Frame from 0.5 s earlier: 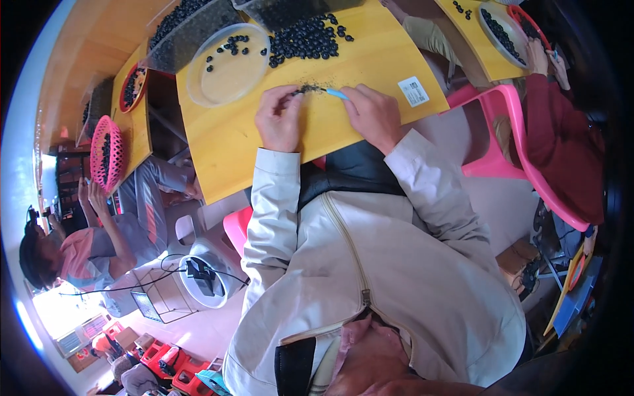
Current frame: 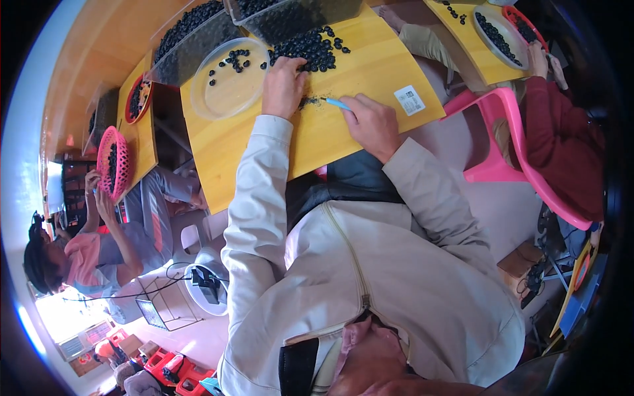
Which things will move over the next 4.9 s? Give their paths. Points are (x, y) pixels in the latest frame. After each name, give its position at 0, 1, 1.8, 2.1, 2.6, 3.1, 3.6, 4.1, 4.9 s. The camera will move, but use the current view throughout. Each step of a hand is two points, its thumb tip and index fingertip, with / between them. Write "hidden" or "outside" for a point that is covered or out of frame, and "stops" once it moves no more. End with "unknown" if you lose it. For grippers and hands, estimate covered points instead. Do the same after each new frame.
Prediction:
light blue craft knife: (338, 104) (343, 102) (332, 111) (330, 113) (337, 104) (338, 106) (333, 109) (329, 114) (338, 103)
small black bead: hidden (316, 78) (314, 110) (315, 111) (316, 111) (314, 112) (310, 110) (313, 111) (304, 109)
left hand: (303, 74)/(303, 64) (319, 84)/(312, 76) (319, 113)/(310, 101) (319, 115)/(310, 101) (319, 116)/(308, 101) (320, 116)/(310, 105) (313, 115)/(307, 102) (317, 116)/(307, 102) (307, 113)/(302, 104)
right hand: (345, 110)/(344, 102) (346, 105)/(345, 100) (342, 115)/(339, 108) (340, 117)/(340, 114) (346, 110)/(344, 103) (344, 110)/(341, 104) (341, 115)/(340, 106) (339, 118)/(338, 114) (346, 109)/(344, 104)

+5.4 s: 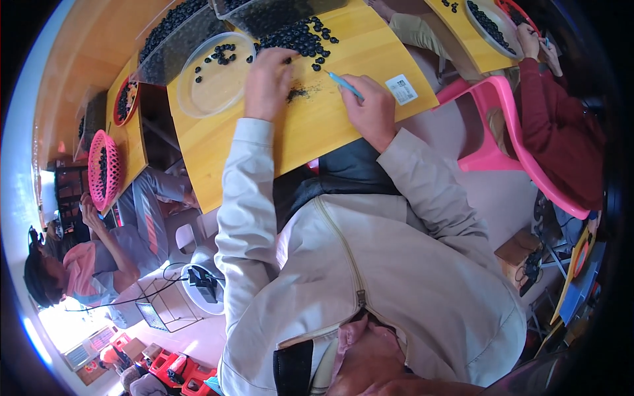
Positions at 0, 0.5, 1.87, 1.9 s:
light blue craft knife: (346, 85) (342, 87) (318, 105) (318, 106)
left hand: (288, 68)/(290, 55) (306, 75)/(308, 69) (306, 106)/(297, 94) (306, 107)/(297, 94)
right hand: (343, 87)/(341, 80) (340, 87)/(339, 81) (328, 110)/(325, 102) (327, 110)/(325, 102)

